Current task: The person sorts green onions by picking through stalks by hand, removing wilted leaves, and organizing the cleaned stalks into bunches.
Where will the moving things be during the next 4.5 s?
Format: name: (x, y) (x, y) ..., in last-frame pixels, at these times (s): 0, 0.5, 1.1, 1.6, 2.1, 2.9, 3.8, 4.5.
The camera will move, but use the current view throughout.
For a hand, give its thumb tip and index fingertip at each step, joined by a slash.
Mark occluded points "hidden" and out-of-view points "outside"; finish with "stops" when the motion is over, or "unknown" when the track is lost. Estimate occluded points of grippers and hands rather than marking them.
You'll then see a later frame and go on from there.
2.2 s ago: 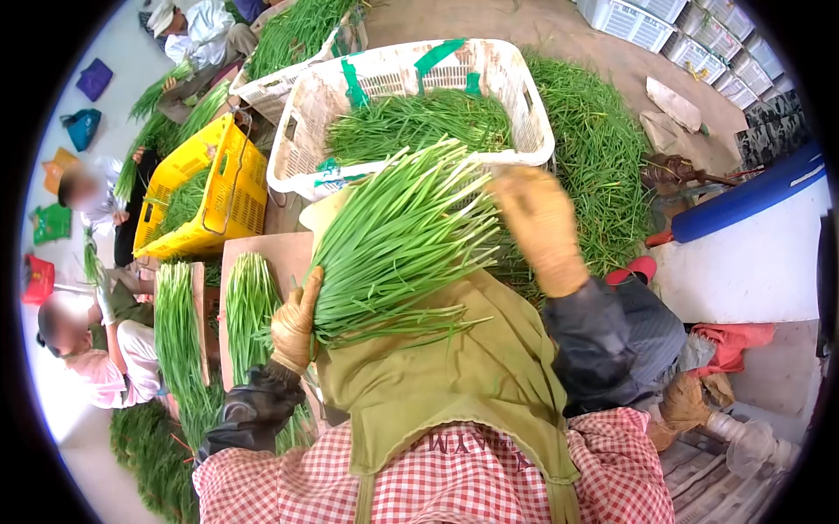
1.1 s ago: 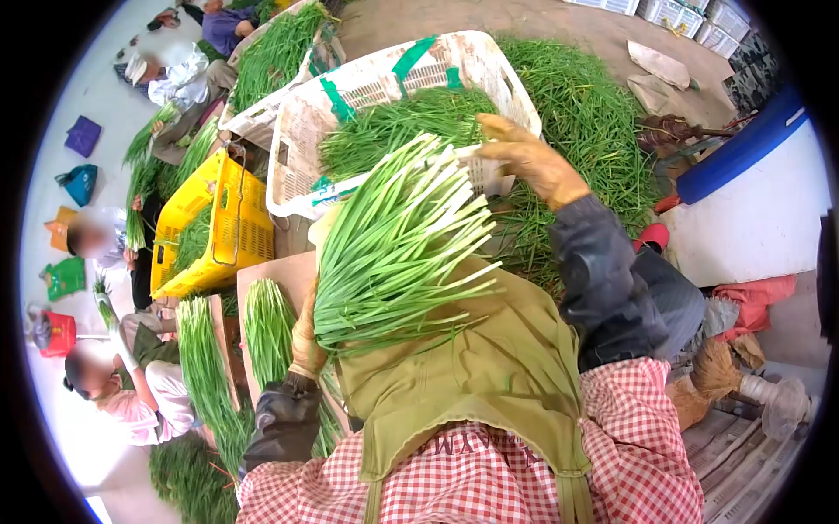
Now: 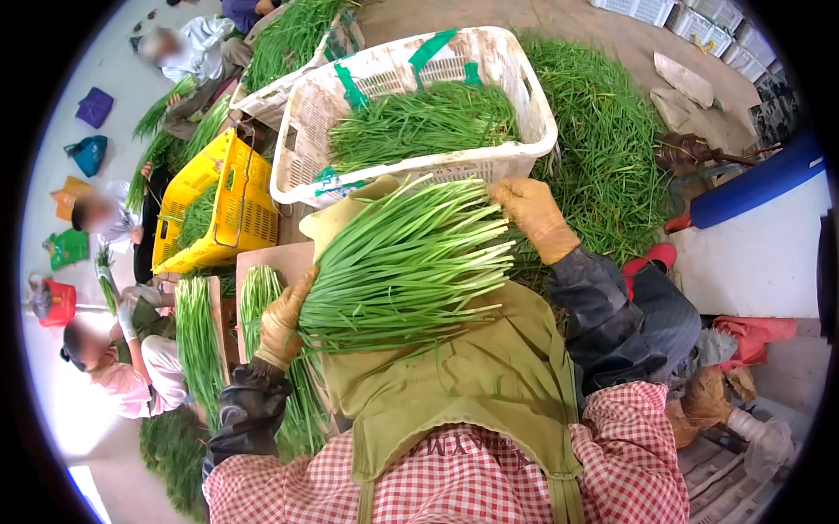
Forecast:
bunch of green onions: (399, 266) (397, 263) (395, 262) (399, 259) (391, 270) (388, 265) (379, 266) (379, 275)
left hand: (298, 316)/(312, 272) (307, 308)/(306, 270) (312, 311)/(308, 269) (319, 310)/(308, 269) (314, 323)/(311, 288) (315, 311)/(317, 284) (318, 310)/(316, 282) (310, 318)/(301, 283)
right hand: (493, 188)/(495, 194) (483, 204)/(475, 195) (455, 203)/(445, 199) (534, 191)/(519, 203) (474, 220)/(479, 210) (421, 185)/(442, 185) (417, 205)/(430, 192) (423, 219)/(430, 214)

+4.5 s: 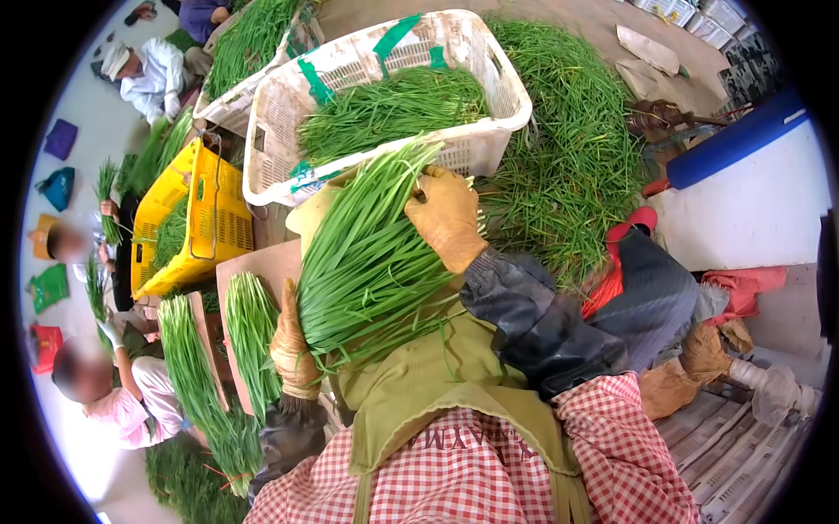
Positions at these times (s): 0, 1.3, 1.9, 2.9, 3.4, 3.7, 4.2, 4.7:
bunch of green onions: (370, 262) (404, 254) (372, 243) (357, 246) (345, 244) (359, 242) (390, 113) (312, 173)
left hand: (303, 317)/(290, 281) (318, 319)/(300, 333) (319, 339)/(323, 345) (315, 343)/(312, 358) (316, 347)/(317, 361) (303, 334)/(303, 344) (298, 126)/(279, 131) (229, 164)/(218, 179)
right hand: (409, 200)/(415, 195) (541, 167)/(524, 174) (594, 130)/(582, 132) (445, 194)/(453, 181) (477, 242)/(468, 223) (420, 294)/(416, 294) (551, 196)/(544, 201) (450, 214)/(420, 191)

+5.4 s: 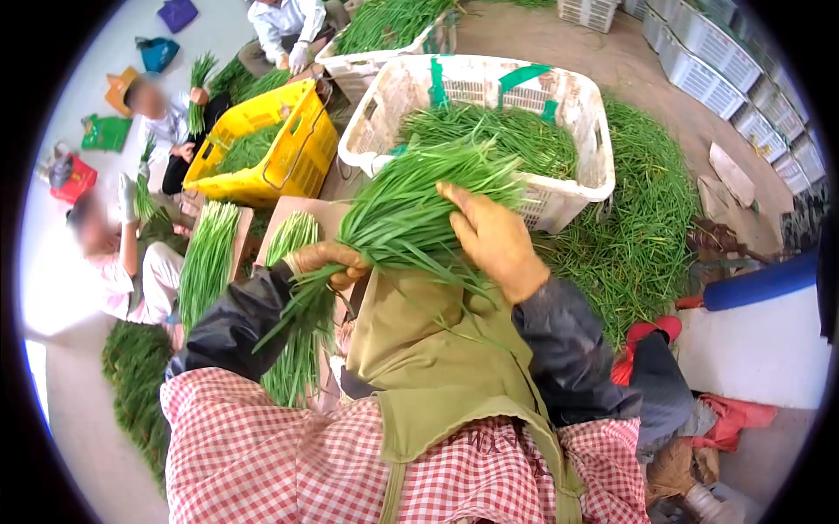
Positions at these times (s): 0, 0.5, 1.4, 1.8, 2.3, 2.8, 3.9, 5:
bunch of green onions: (417, 210) (422, 207) (428, 217) (435, 215) (539, 140) (497, 266) (513, 283) (512, 291)
left hand: (363, 258)/(355, 270) (372, 274)/(383, 284) (383, 284)/(390, 284) (379, 278)/(387, 276) (462, 105)/(488, 99) (359, 287)/(421, 245) (515, 248)/(535, 260) (515, 207)/(519, 215)
right hand: (460, 217)/(450, 183) (475, 249)/(479, 242) (534, 230)/(531, 235) (608, 275)/(600, 271) (422, 338)/(400, 354) (509, 188)/(488, 180) (579, 204)/(562, 182) (568, 212)/(565, 179)

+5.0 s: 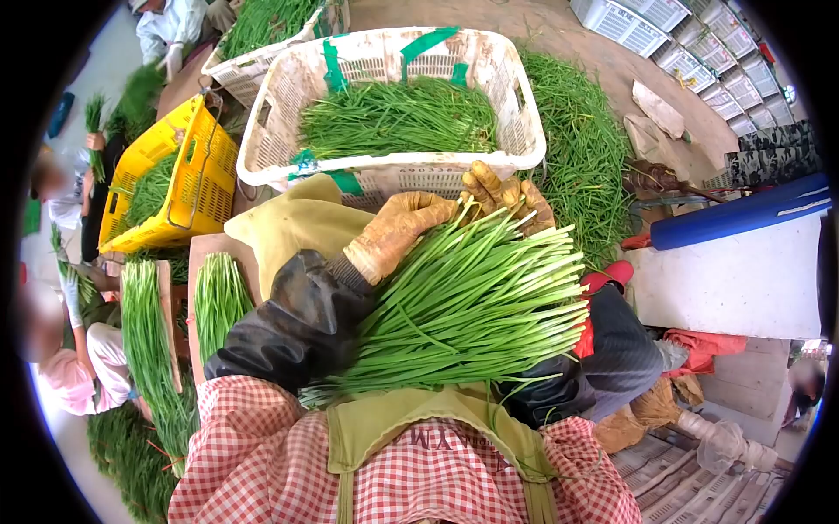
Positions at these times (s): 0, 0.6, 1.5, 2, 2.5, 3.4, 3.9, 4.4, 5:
bunch of green onions: (465, 304) (467, 310) (464, 320) (471, 309) (472, 314) (494, 284) (640, 305) (674, 289) (449, 336)
left hand: (450, 210)/(455, 215) (452, 241)/(481, 269) (463, 287)/(476, 299) (439, 273)/(465, 297) (428, 275)/(452, 294) (540, 266)/(538, 245) (688, 286)/(680, 295) (710, 279)/(702, 274) (516, 331)/(500, 295)
right hand: (512, 204)/(504, 167) (501, 203)/(488, 189) (487, 243)/(483, 248) (581, 250)/(577, 249) (561, 236)/(547, 240) (559, 263)/(519, 247) (693, 300)/(677, 286) (713, 279)/(702, 264) (524, 298)/(476, 280)

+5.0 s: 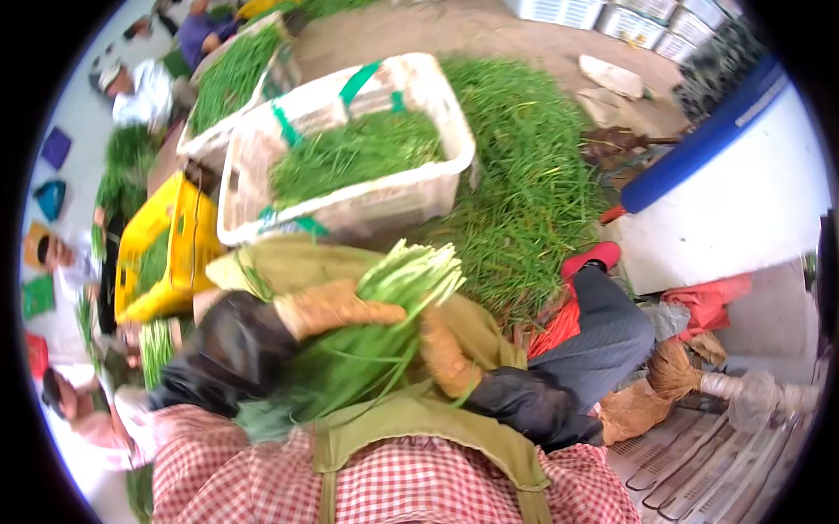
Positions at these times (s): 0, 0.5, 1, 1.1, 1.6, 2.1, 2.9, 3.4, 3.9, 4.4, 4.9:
bunch of green onions: (367, 334) (410, 357) (365, 318) (365, 314) (346, 314) (353, 319) (372, 323) (473, 115) (349, 199) (349, 179) (351, 178)
left hand: (408, 316)/(410, 290) (406, 378)/(430, 338) (328, 313)/(369, 312) (325, 311)/(366, 311) (332, 319)/(368, 292) (345, 294)/(364, 278) (367, 289)/(370, 277) (316, 180)/(340, 171) (353, 225)/(388, 222) (375, 234)/(388, 235) (373, 235)/(391, 235)
right hand: (433, 288)/(401, 283) (452, 256)/(410, 267) (494, 304)/(498, 293) (517, 271)/(539, 257) (402, 267)/(389, 221) (387, 261)/(392, 227) (381, 262)/(385, 255) outside (341, 264)/(339, 256) (393, 194)/(384, 215) (396, 179)/(401, 175)

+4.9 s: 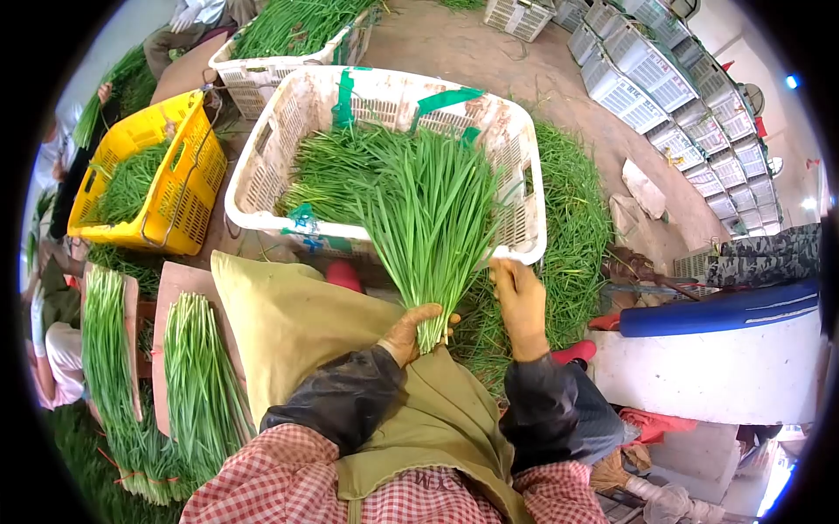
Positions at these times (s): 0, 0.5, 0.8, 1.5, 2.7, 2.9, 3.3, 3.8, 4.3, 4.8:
bunch of green onions: (430, 229) (424, 227) (425, 227) (430, 236) (442, 246) (444, 240) (443, 243) (441, 256) (438, 249) (439, 246)
left hand: (436, 308)/(448, 309) (434, 307)/(448, 310) (434, 306)/(448, 309) (430, 308)/(442, 308) (420, 307)/(438, 304) (431, 312)/(443, 308) (434, 318)/(444, 319) (435, 317)/(464, 320) (431, 318)/(439, 321) (445, 323)/(452, 325)
right hand: (497, 271)/(497, 264) (461, 176)/(468, 175) (490, 179)/(483, 187) (519, 157)/(524, 171) (456, 292)/(444, 287) (450, 291)/(444, 289) (455, 295)/(441, 292) (487, 300)/(462, 313) (461, 296)/(450, 295) (452, 297)/(447, 302)

